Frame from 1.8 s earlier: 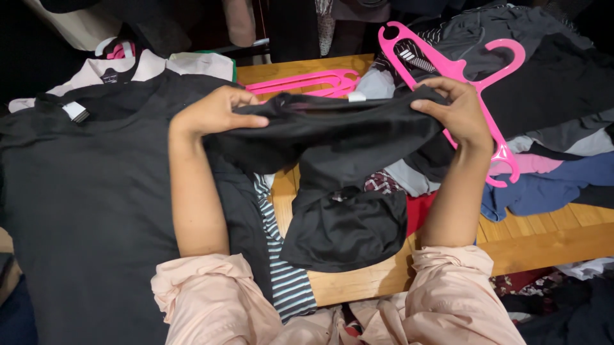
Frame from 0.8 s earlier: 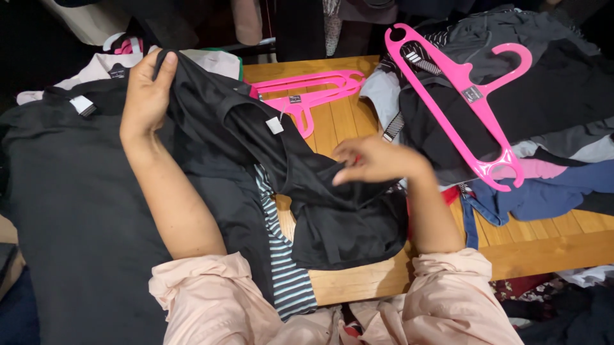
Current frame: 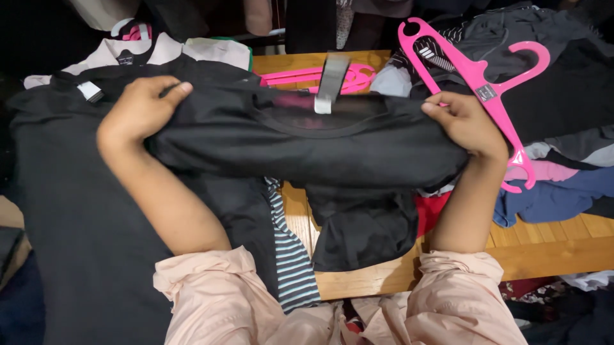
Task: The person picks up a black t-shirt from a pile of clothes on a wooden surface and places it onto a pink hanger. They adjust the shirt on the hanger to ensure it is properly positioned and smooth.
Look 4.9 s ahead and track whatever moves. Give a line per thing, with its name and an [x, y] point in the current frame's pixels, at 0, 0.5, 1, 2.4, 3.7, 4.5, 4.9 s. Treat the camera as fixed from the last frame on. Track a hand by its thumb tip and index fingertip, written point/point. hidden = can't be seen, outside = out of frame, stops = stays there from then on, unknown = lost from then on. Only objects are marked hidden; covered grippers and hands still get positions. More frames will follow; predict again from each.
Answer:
black t-shirt: [331, 168] [339, 180] [339, 185] [340, 182] stops
pink plastic hanger: [477, 96] [477, 96] [477, 96] [477, 96] [478, 96] [428, 99] [423, 101]
left hand: [188, 87]/[187, 98] [266, 90]/[259, 83] [312, 103]/[314, 106] [295, 114]/[306, 104] [274, 90]/[293, 71] [266, 92]/[284, 66] [268, 87]/[287, 56]
right hand: [424, 106]/[423, 113] [389, 117]/[385, 115] [319, 143]/[325, 119] [350, 110]/[362, 107] [478, 96]/[498, 87] [452, 106]/[453, 106] [446, 110]/[448, 110]

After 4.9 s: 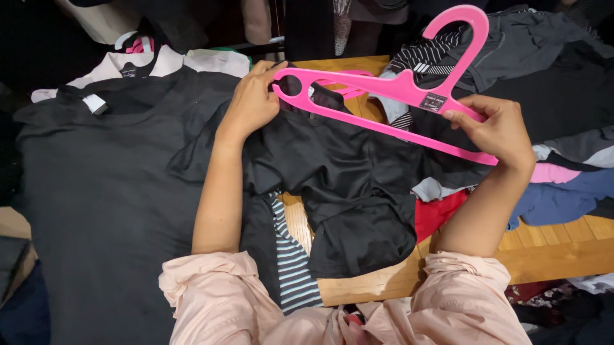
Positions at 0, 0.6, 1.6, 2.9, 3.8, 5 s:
black t-shirt: [341, 182] [341, 180] [344, 184] [344, 179] [339, 172] [347, 160]
pink plastic hanger: [422, 103] [408, 106] [380, 108] [348, 86] [336, 91] [325, 77]
left hand: [268, 93]/[287, 62] [278, 99]/[304, 61] [314, 84]/[318, 83] [327, 87]/[298, 85] [305, 88]/[281, 87] [288, 77]/[258, 70]
right hand: [446, 111]/[448, 111] [427, 114]/[432, 112] [400, 116]/[402, 110] [358, 130]/[355, 128] [383, 113]/[385, 115] [440, 72]/[439, 65]

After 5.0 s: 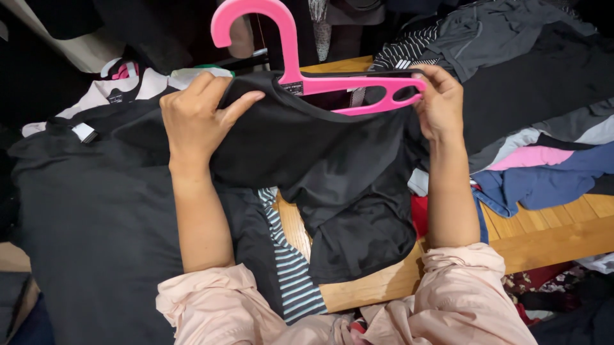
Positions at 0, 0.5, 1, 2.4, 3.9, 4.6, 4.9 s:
pink plastic hanger: [294, 90] [299, 95] [327, 106] [299, 78] [331, 106] [347, 98] [328, 83]
left hand: [260, 93]/[230, 89] [270, 96]/[237, 94] [297, 110]/[268, 104] [264, 78]/[237, 83] [270, 89]/[261, 87] [259, 98]/[245, 88] [237, 92]/[225, 82]
right hand: [415, 72]/[413, 65] [414, 72]/[410, 71] [377, 97]/[378, 85] [353, 109]/[358, 109] [372, 112]/[382, 104] [390, 99]/[403, 94] [423, 88]/[426, 85]

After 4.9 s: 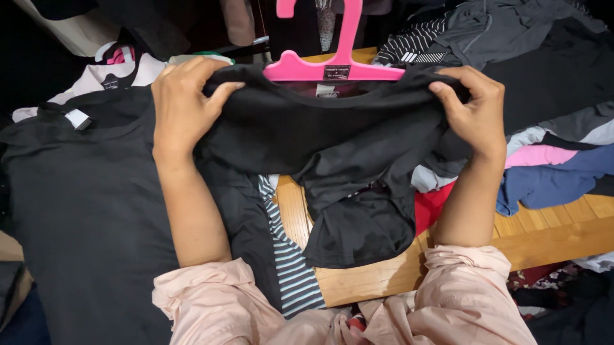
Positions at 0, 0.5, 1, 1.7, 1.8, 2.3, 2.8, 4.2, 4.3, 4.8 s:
black t-shirt: [336, 153] [337, 149] [356, 129] [360, 133] [360, 141] [358, 144] [351, 142] [209, 192] [202, 193] [179, 217]
pink plastic hanger: [337, 73] [364, 58] [402, 21] [407, 36] [407, 47] [455, 35] [464, 44] [197, 52] [181, 57] [107, 76]
left hand: [242, 80]/[230, 69] [222, 51]/[189, 30] [285, 114]/[264, 116] [310, 174]/[315, 147] [301, 192]/[309, 165] [249, 222]/[264, 178] [200, 183]/[202, 174] outside outside outside
right hand: [433, 81]/[437, 78] [437, 71]/[448, 72] [462, 56]/[475, 53] [458, 70]/[471, 66] [457, 77]/[473, 72] [490, 75]/[509, 75] [502, 86]/[515, 86] outside/[320, 8] outside [174, 58]/[183, 46]

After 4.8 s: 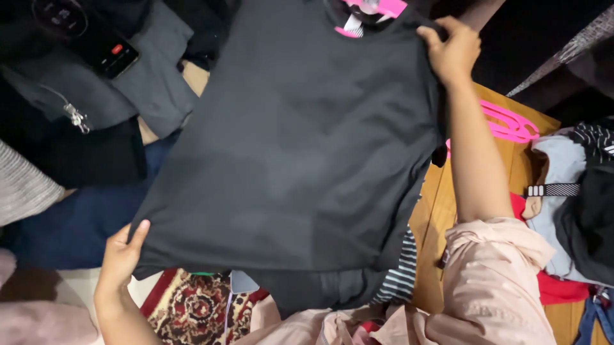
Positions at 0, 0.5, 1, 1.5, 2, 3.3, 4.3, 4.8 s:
black t-shirt: [302, 149] [307, 152] [302, 152] [295, 150] [313, 140] [331, 145] [317, 158] [315, 160]
pink plastic hanger: [372, 8] [366, 19] stops
left hand: [147, 223]/[150, 216] [217, 184]/[212, 167] [406, 105]/[414, 78] [420, 94]/[427, 72] [387, 128]/[394, 110] [315, 210]/[323, 209] [279, 266]/[279, 256] [413, 173]/[427, 145]
right hand: [420, 26]/[433, 21] [406, 44]/[426, 42] [439, 65]/[453, 55] [491, 109]/[494, 113] [391, 234]/[377, 223] [394, 213]/[400, 192] [365, 295]/[363, 289] [453, 138]/[463, 126]

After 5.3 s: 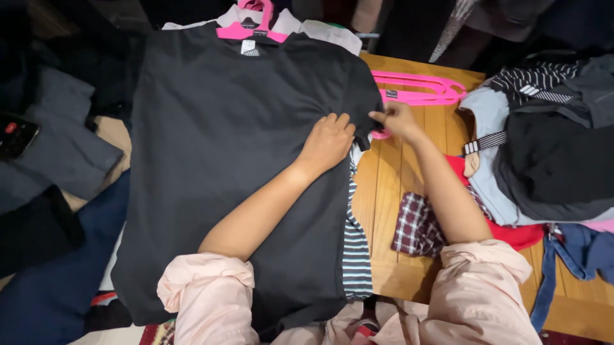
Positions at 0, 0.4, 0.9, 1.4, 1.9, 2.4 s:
left hand: [352, 140]/[350, 130] [336, 85]/[345, 85] [286, 88]/[283, 70] [268, 74]/[253, 54] [275, 60]/[265, 37] [282, 58]/[266, 28]
right hand: [373, 115]/[379, 114] [358, 67]/[367, 65] [308, 90]/[309, 73] [294, 91]/[300, 65] [304, 51]/[312, 37] [310, 37]/[312, 24]

